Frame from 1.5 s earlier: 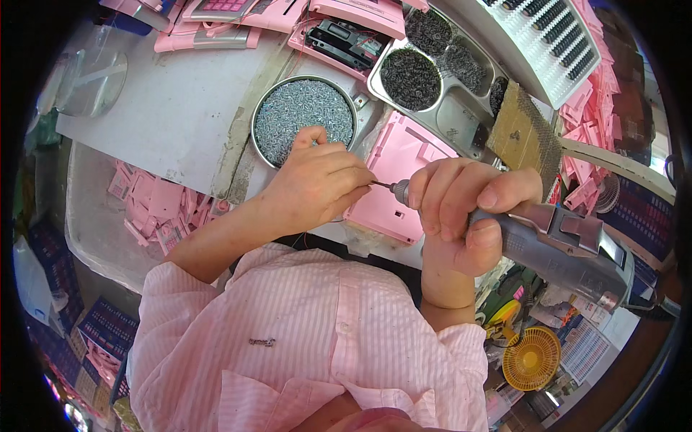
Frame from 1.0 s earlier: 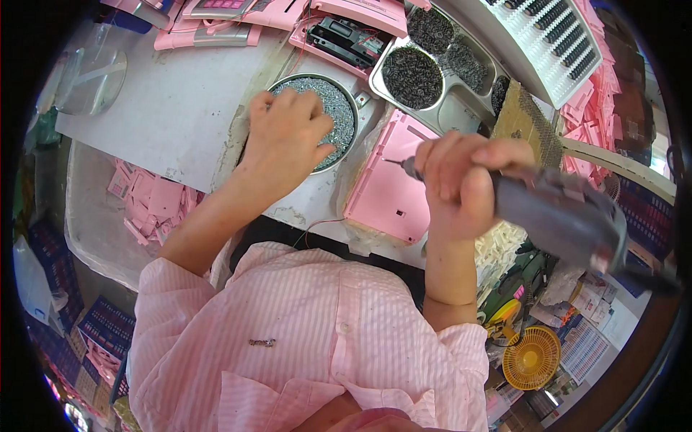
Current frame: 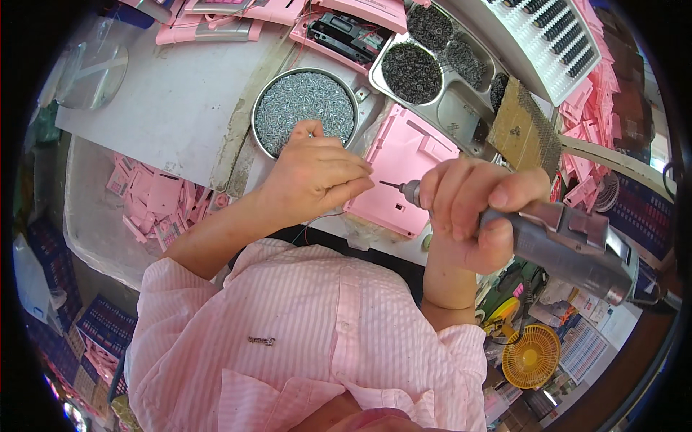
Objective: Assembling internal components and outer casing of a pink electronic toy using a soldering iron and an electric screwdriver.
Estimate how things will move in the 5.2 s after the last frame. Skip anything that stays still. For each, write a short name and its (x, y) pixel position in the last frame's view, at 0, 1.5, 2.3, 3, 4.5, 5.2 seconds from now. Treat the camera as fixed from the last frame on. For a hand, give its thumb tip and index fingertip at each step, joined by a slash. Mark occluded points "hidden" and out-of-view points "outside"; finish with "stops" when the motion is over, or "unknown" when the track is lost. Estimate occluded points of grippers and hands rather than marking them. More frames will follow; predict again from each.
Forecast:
grey electric screwdriver: (535, 238) (569, 310) (571, 209) (594, 194) stops
closed pink toy casing: (400, 173) (414, 179) hidden outside hidden hidden
left hand: (358, 188)/(357, 181) (445, 160)/(454, 142) unknown
right hand: (499, 250)/(502, 195) (582, 358)/(595, 306) (531, 213)/(563, 157) (547, 229)/(577, 225) (423, 223)/(424, 218) (391, 284)/(399, 250)

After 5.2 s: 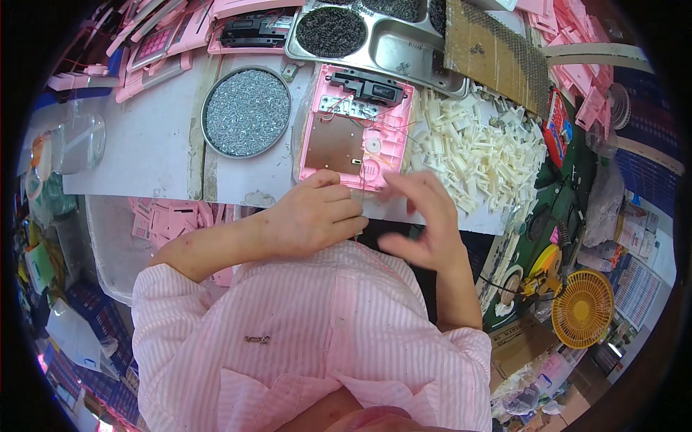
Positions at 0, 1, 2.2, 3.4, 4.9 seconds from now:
left hand: (349, 233)/(358, 225) (300, 213)/(303, 200) (312, 193)/(313, 181) (306, 192)/(309, 179) (379, 123)/(380, 112)
right hand: (374, 249)/(373, 208) (314, 193)/(319, 181) outside (372, 180)/(381, 174) (416, 207)/(431, 186)

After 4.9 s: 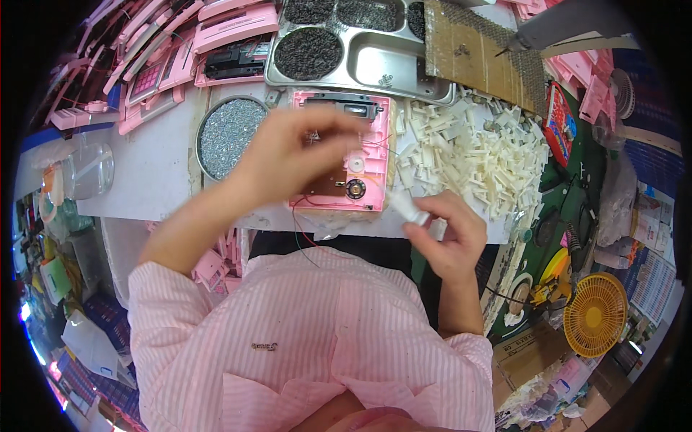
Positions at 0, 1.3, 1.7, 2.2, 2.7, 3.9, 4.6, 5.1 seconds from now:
white plastic latch piece: (407, 207) (373, 167) stops
small silver motor: hidden hidden hidden (501, 125) (465, 124) (527, 204) (435, 217) (418, 210)
left hand: (354, 144)/(357, 132) (342, 211)/(352, 181) (342, 216)/(364, 179) (341, 220)/(370, 172) (375, 188)/(382, 154) (520, 91)/(512, 82) (543, 96)/(542, 87) (374, 203)/(383, 195)
right hand: (404, 224)/(417, 201) (387, 177)/(388, 160) (378, 176)/(377, 162) (494, 123)/(498, 119) (468, 124)/(466, 119) (527, 220)/(532, 197) (435, 230)/(437, 202) (422, 220)/(419, 194)

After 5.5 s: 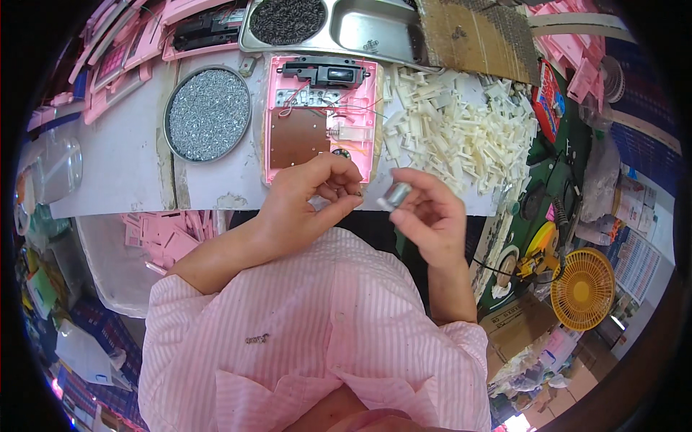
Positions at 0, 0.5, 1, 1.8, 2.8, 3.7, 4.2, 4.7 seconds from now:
small silver motor: (396, 194) (377, 192) (375, 204) (403, 180) (360, 105) hidden hidden hidden
left hand: (354, 200)/(357, 179) (356, 206)/(356, 185) (345, 205)/(346, 194) (339, 122)/(337, 97) (301, 106)/(296, 102) (313, 121)/(326, 95) (319, 113)/(319, 101) (312, 110)/(309, 100)
right hand: (390, 214)/(393, 171) (376, 212)/(375, 167) (359, 217)/(368, 191) (393, 192)/(408, 172) (365, 115)/(370, 96) (346, 112)/(350, 103) (355, 114)/(358, 104) (335, 110)/(335, 103)

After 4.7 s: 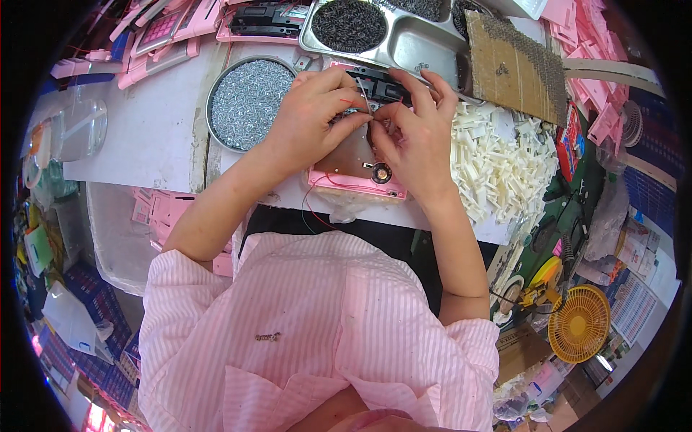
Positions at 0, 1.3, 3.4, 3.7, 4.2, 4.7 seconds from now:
left hand: (360, 120)/(361, 110) (317, 121)/(335, 110) (393, 131)/(393, 123) stops
right hand: (382, 124)/(384, 117) (410, 155)/(414, 149) (444, 204)/(460, 193) (438, 199)/(453, 190) (443, 201)/(457, 192) (453, 204)/(469, 193)

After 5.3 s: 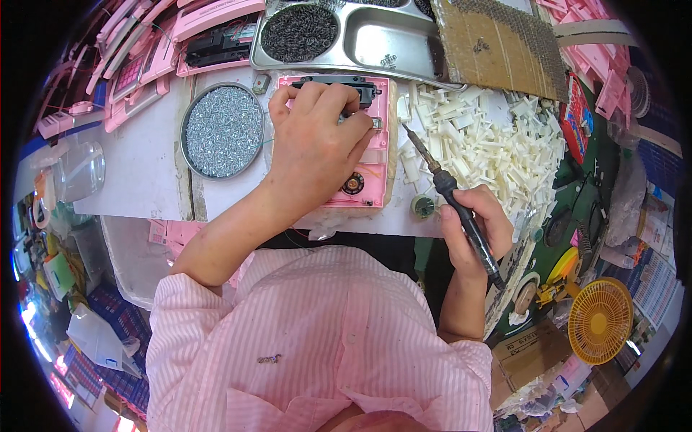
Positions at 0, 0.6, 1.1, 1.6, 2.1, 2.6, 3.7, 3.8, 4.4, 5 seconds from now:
black soldering iron: (453, 198) (434, 186) (446, 192) (456, 195) (460, 195) (456, 183) (432, 186) (432, 186) (442, 190) (453, 192)
left hand: (366, 133)/(364, 125) (373, 126)/(367, 121) (374, 126)/(368, 121) (374, 125)/(367, 120) (369, 135)/(361, 113) (344, 118)/(337, 101) (361, 126)/(363, 117) (361, 126)/(364, 116) (361, 125)/(362, 117) (327, 145)/(318, 113)
right hand: (440, 207)/(456, 195) (424, 194)/(438, 180) (432, 198)/(448, 186) (442, 201)/(458, 190) (446, 202)/(463, 190) (443, 189)/(461, 176) (419, 196)/(434, 182) (419, 195)/(433, 182) (427, 196)/(443, 183) (443, 198)/(457, 185)

